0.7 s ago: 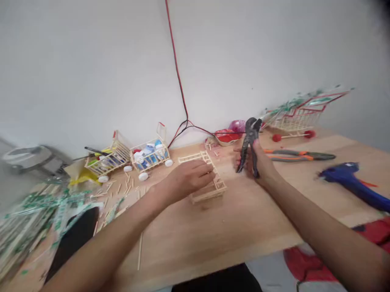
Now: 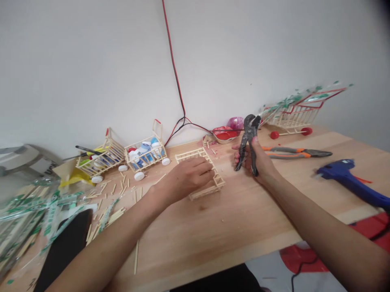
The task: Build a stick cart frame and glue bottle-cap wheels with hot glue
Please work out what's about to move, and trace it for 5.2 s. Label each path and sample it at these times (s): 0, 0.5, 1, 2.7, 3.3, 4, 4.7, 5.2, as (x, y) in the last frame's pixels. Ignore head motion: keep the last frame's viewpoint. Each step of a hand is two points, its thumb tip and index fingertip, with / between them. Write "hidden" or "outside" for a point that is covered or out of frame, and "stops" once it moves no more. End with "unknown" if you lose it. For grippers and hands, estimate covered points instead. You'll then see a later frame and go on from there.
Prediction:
black cutting pliers: (249, 140) (248, 140) (248, 140) hidden (260, 158) stops
short wooden stick: hidden hidden hidden (186, 181) (194, 181) hidden hidden hidden
left hand: (212, 176)/(212, 178) (208, 172)/(211, 175) (208, 173)/(211, 175) (189, 188)/(194, 179) (194, 190)/(200, 189) (204, 174)/(205, 177) (208, 175)/(206, 180) (207, 176)/(208, 180)

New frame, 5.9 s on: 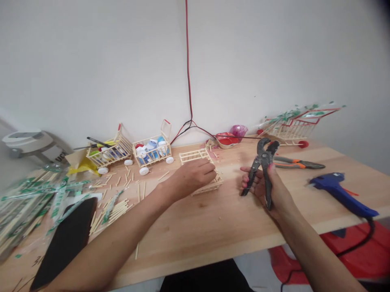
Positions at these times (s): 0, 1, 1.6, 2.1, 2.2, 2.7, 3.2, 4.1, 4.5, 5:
black cutting pliers: (261, 165) (227, 191) (194, 204) (175, 218) (172, 220) (166, 226) (160, 231) (143, 216) (140, 210) (151, 210)
short wooden stick: hidden (208, 178) (166, 204) (140, 222) (139, 224) (136, 226) (136, 227) (116, 224) (113, 222) (108, 226)
left hand: (211, 175)/(211, 180) (206, 186)/(211, 182) (164, 211)/(173, 208) (140, 226)/(152, 222) (138, 227)/(149, 222) (132, 231)/(144, 223) (132, 232)/(144, 224) (114, 227)/(125, 219) (110, 227)/(120, 218) (107, 228)/(120, 217)
right hand: (269, 162)/(243, 169) (233, 205)/(224, 218) (189, 228)/(195, 222) (168, 243)/(183, 236) (165, 245)/(181, 239) (156, 251)/(172, 239) (152, 254)/(178, 261) (140, 232)/(164, 236) (138, 227)/(160, 229) (147, 221)/(163, 234)

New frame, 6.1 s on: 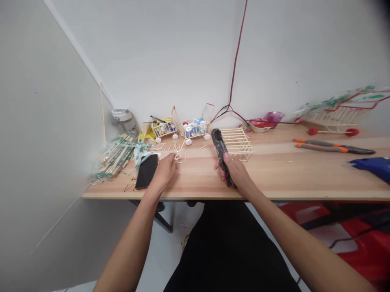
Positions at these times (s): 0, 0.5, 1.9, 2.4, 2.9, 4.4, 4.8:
black cutting pliers: (221, 151) (222, 152) (214, 157) (224, 153) (225, 153) (222, 172) (221, 173)
short wooden stick: (188, 162) (187, 165) (212, 192) (215, 184) (213, 184) (200, 185) (199, 186)
wooden stick: (179, 151) (179, 154) (214, 185) (216, 178) (215, 178) (205, 173) (205, 173)
left hand: (174, 162)/(179, 161) (188, 160)/(186, 162) (224, 191)/(219, 191) (221, 201)/(225, 198) (214, 198)/(218, 208) (206, 184)/(210, 192) (207, 186)/(210, 192)
right hand: (226, 152)/(217, 168) (226, 152)/(217, 167) (210, 172)/(214, 176) (214, 164)/(222, 171) (213, 163)/(219, 173) (225, 183)/(229, 193) (223, 182)/(234, 194)

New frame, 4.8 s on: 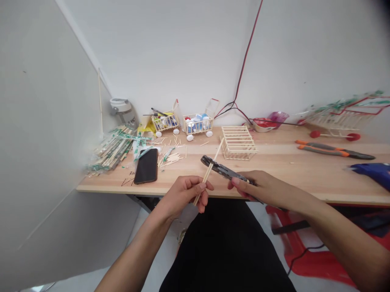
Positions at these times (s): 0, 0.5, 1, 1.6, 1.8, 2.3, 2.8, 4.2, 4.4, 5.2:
black cutting pliers: (225, 171) (224, 172) (209, 167) (204, 160) (219, 157) (272, 153) (280, 153) stops
short wooden stick: (202, 184) (202, 185) (188, 181) (179, 177) (182, 168) (205, 158) stops
wooden stick: (210, 171) (208, 173) (191, 177) (180, 177) (184, 167) (208, 159) (209, 162) stops
long bamboo chopstick: hidden hidden hidden hidden hidden hidden hidden (127, 148) (119, 151) (93, 121)
long bamboo chopstick: hidden hidden hidden hidden hidden hidden hidden (127, 150) (119, 153) (93, 123)
green-printed clear chopstick wrapper: hidden hidden hidden hidden hidden hidden hidden (130, 148) (122, 150) (96, 122)
white paper scrap: (146, 149) (146, 149) (146, 149) (146, 149) (146, 149) (146, 149) (146, 149) (129, 152) (123, 156) (127, 163)
empty clear plastic sleeve: hidden hidden hidden hidden hidden hidden (136, 153) (134, 166) (128, 175) (118, 187)
left hand: (211, 185)/(213, 191) (211, 184)/(211, 190) (198, 178)/(199, 186) (193, 175)/(192, 179) (193, 172)/(190, 177) (203, 162)/(200, 162) (184, 153)/(184, 150) (123, 155)/(119, 156) (107, 153)/(107, 159) (31, 110)/(39, 123)
right hand: (228, 181)/(237, 193) (226, 180)/(238, 192) (209, 172)/(226, 184) (204, 164)/(219, 177) (221, 161)/(223, 176) (275, 156)/(254, 164) (295, 150)/(262, 158) (288, 149)/(260, 158) stops

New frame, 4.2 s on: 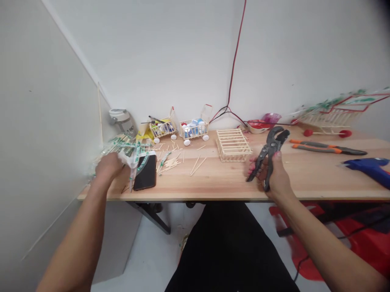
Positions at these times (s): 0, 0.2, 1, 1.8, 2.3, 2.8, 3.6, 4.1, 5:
black cutting pliers: (269, 153) (269, 153) (270, 153) (226, 181) (225, 187) (228, 188) (253, 164) (309, 156) (281, 160)
long bamboo chopstick: (127, 156) (118, 159) (93, 133) (184, 168) (196, 180) (197, 172) (219, 188) (241, 181) (230, 185)
long bamboo chopstick: (127, 157) (118, 161) (92, 135) (177, 170) (195, 181) (198, 174) (225, 189) (247, 183) (233, 189)
green-printed clear chopstick wrapper: (129, 155) (122, 158) (96, 134) (184, 168) (196, 180) (207, 190) (207, 220) (201, 223) hidden
white paper scrap: (129, 159) (123, 163) (126, 170) stops
empty clear plastic sleeve: (133, 173) (128, 181) (118, 194) stops
left hand: (122, 163)/(119, 163) (107, 162)/(107, 167) (38, 127)/(45, 138) (160, 142)/(162, 151) (181, 152)/(184, 159) (195, 161)/(200, 171) (225, 192)/(226, 205) (214, 212)/(213, 228) (201, 172)/(202, 168)
right hand: (279, 150)/(254, 159) (278, 149)/(254, 160) (280, 151)/(255, 160) (214, 187)/(217, 201) (211, 193)/(218, 211) (213, 193)/(218, 213) (237, 170)/(231, 170) (280, 157)/(275, 157) (264, 161)/(257, 160)

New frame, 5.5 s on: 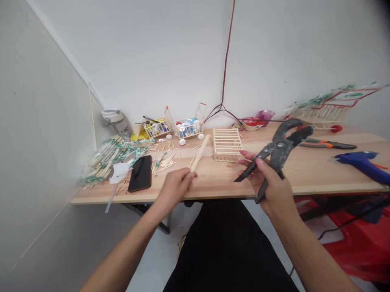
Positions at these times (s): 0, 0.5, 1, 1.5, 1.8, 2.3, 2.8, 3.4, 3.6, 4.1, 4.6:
black cutting pliers: (276, 154) (288, 158) (281, 158) (280, 157) (280, 157) (279, 157) (279, 157) (258, 159) (230, 161) (226, 162) (233, 166)
short wooden stick: (191, 162) (191, 162) (191, 162) (197, 158) (190, 162) (189, 163) (189, 164) (199, 170) (204, 171) stops
long bamboo chopstick: (199, 155) (176, 147) (189, 151) (195, 158) (190, 150) (188, 156) (185, 155) (187, 156) (189, 157) (188, 160) (195, 162)
long bamboo chopstick: (200, 156) (175, 149) (171, 154) stops
left hand: (194, 173)/(190, 187) (171, 159)/(173, 164) (184, 161)/(183, 165) (189, 167)/(192, 169) (188, 161)/(187, 164) (194, 162)/(189, 161) (193, 169)/(194, 167) (207, 173)/(201, 169) (212, 172)/(205, 167) (215, 174)/(211, 171) (216, 171)/(213, 175)
right hand: (256, 157)/(250, 157) (274, 157)/(269, 158) (269, 156)/(263, 157) (265, 159)/(258, 158) (265, 159)/(257, 158) (264, 158)/(258, 158) (264, 158)/(258, 159) (243, 164)/(239, 167) (220, 171)/(223, 179) (216, 172)/(221, 186) (218, 175)/(218, 183)

